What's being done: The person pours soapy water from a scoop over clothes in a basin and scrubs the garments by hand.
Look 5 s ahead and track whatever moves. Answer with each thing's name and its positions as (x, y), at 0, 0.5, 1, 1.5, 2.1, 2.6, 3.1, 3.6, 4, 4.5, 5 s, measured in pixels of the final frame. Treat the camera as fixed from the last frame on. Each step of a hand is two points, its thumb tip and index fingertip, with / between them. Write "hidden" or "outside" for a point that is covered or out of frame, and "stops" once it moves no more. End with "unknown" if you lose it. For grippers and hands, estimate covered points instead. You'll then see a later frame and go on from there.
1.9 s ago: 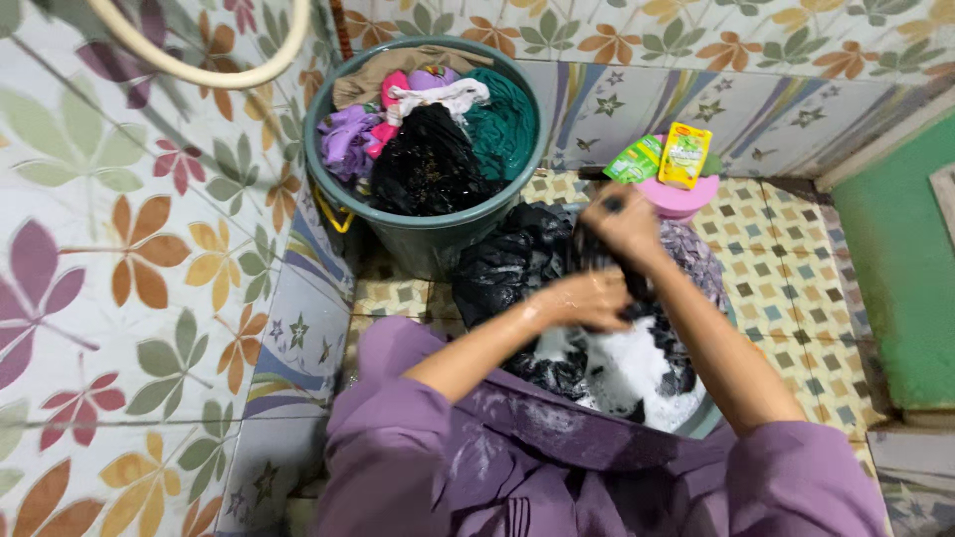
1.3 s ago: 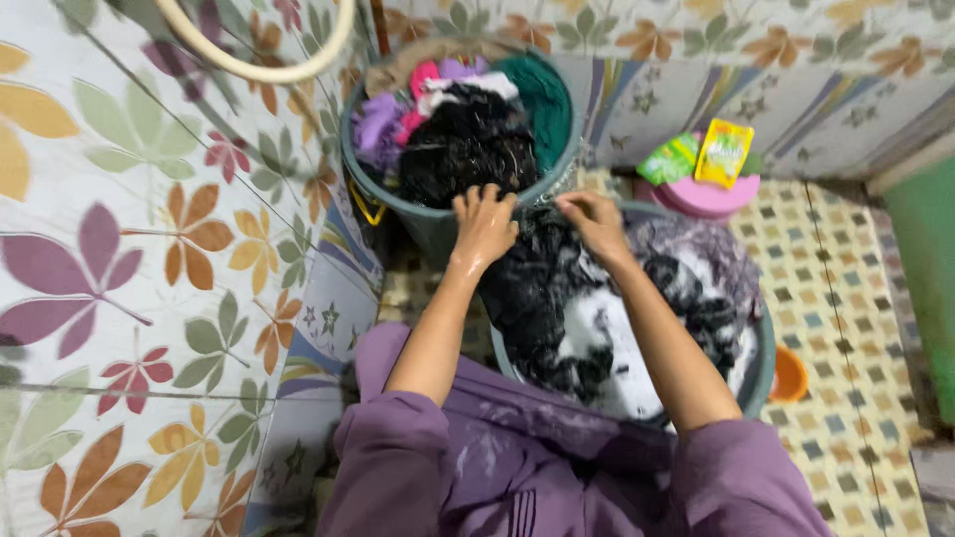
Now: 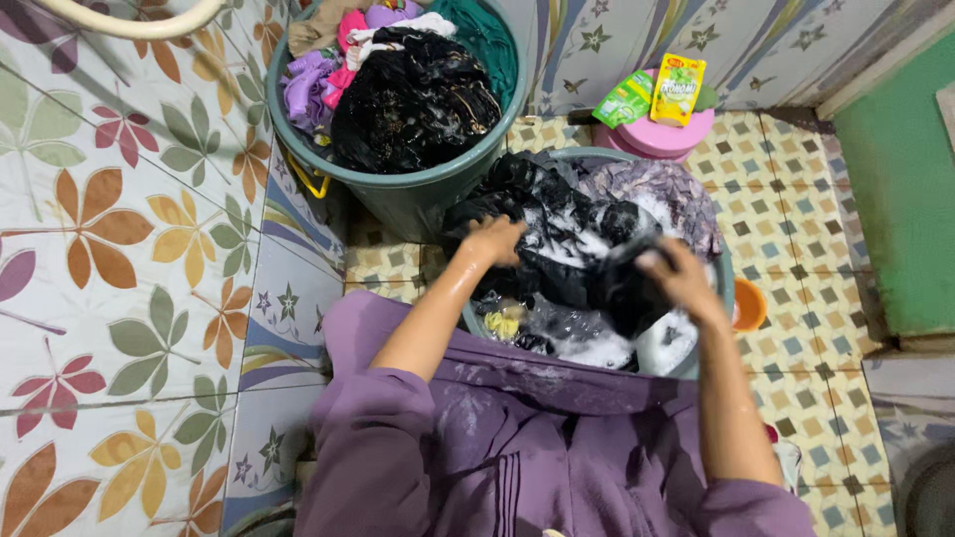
large black cloth with gray patterned border: (570, 251) (571, 228) (617, 252) (605, 276) (597, 266) (599, 255) (629, 257) (638, 252) (621, 278) (668, 233) (621, 245)
left hand: (517, 266)/(527, 228) (549, 309)/(551, 284) (586, 264)/(580, 249) (591, 263)/(581, 252) (585, 251)/(563, 254) (584, 248)/(572, 240) (576, 229)/(532, 214) (593, 233)/(572, 217) (569, 238)/(568, 243) (611, 225)/(592, 203) (578, 230)/(571, 230)
right hand: (642, 262)/(655, 240) (560, 301)/(582, 277) (650, 249)/(653, 240) (610, 251)/(616, 254) (589, 282)/(599, 253) (604, 260)/(611, 246) (603, 286)/(621, 248) (635, 252)/(653, 229) (623, 282)/(647, 241) (665, 250)/(664, 229) (608, 230)/(620, 220)

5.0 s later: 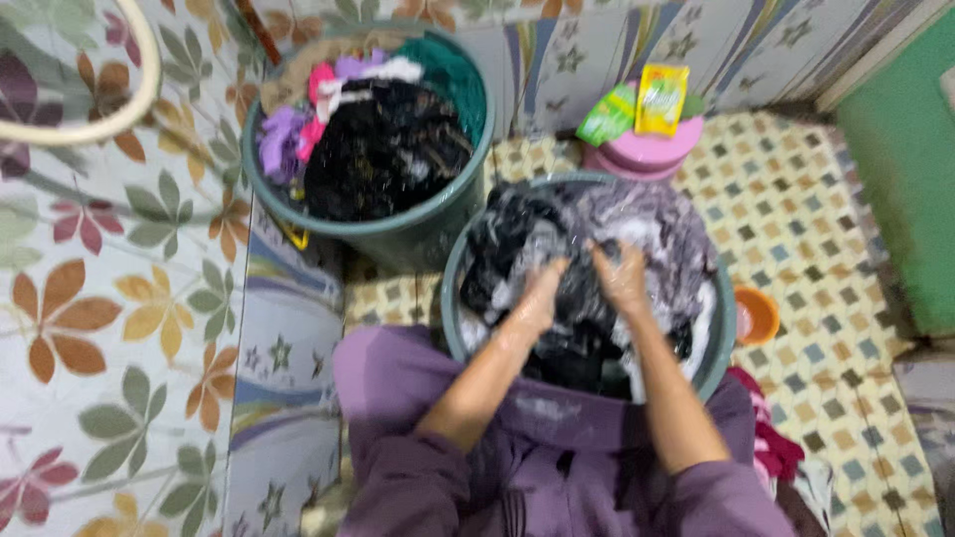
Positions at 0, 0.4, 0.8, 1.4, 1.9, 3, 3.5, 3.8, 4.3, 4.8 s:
large black cloth with gray patterned border: (570, 295) (601, 297) (622, 278) (620, 295) (606, 290) (672, 244) (727, 238) (739, 249) (680, 282) (676, 294)
left hand: (563, 255)/(557, 254) (555, 242)/(546, 219) (544, 185)/(504, 160) (599, 260)/(600, 252) (614, 218)/(621, 227) (511, 214)/(506, 198) (712, 291)/(697, 236) (622, 259)/(660, 208) (571, 297)/(596, 282) (584, 315)/(594, 299)
right hand: (593, 252)/(607, 241) (708, 300)/(702, 268) (738, 254)/(759, 232) (686, 253)/(675, 235) (703, 276)/(700, 271) outside outside outside (900, 303)/(944, 285) (904, 355)/(898, 339)

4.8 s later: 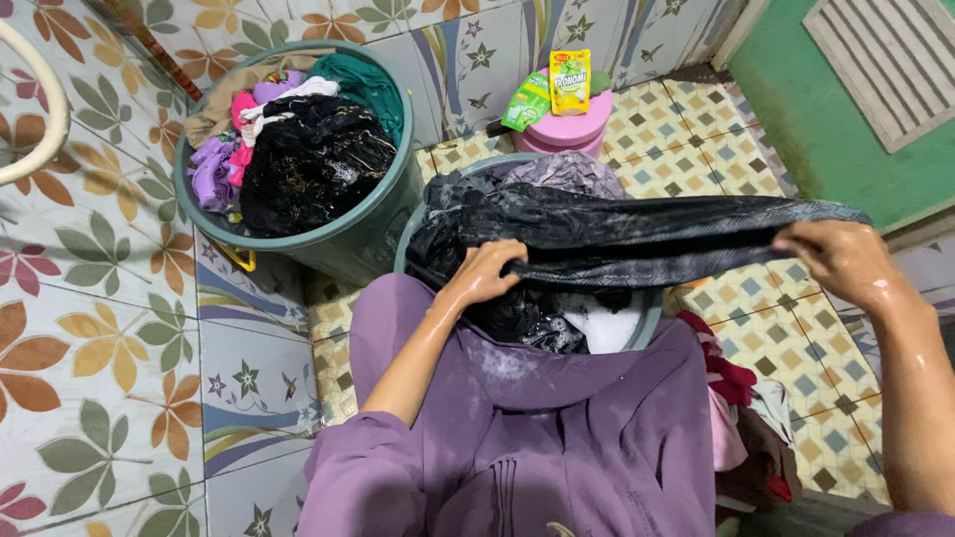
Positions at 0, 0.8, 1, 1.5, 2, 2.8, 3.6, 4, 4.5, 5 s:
large black cloth with gray patterned border: (589, 246) (583, 264) (584, 265) (586, 260) (557, 258) (562, 262) (573, 267) (559, 265) (577, 271) (574, 262)
left hand: (515, 282)/(520, 266) (490, 189)/(484, 184) (497, 196)/(482, 187) (492, 191)/(493, 189) (457, 210)/(468, 186) (583, 238)/(578, 227) (560, 208)/(552, 198) (558, 187)/(546, 181) (638, 208)/(639, 176) (638, 171)/(664, 145)
right hand: (781, 257)/(775, 246) (728, 305)/(717, 291) (737, 279)/(722, 262) (768, 245)/(777, 240) (708, 281)/(721, 273) (710, 222)/(708, 207) (694, 208)/(690, 199) (657, 228)/(666, 214) (676, 180)/(677, 164) (698, 166)/(692, 156)

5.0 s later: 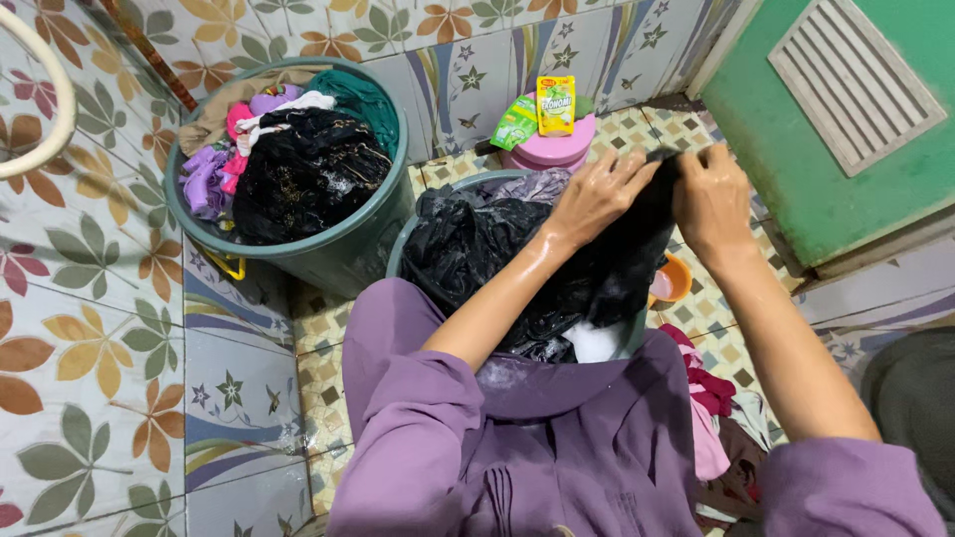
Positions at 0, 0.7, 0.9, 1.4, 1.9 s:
large black cloth with gray patterned border: (567, 268) (550, 251) (558, 248) (589, 225) (599, 229)
left hand: (628, 182)/(652, 158) (616, 237)/(625, 216) (636, 251)/(639, 223) (605, 274)/(616, 253) (585, 250)/(599, 233)
right hand: (683, 179)/(677, 169) (695, 164)/(686, 133) (694, 165)/(695, 143) (850, 140)/(834, 111) (835, 150)/(818, 129)

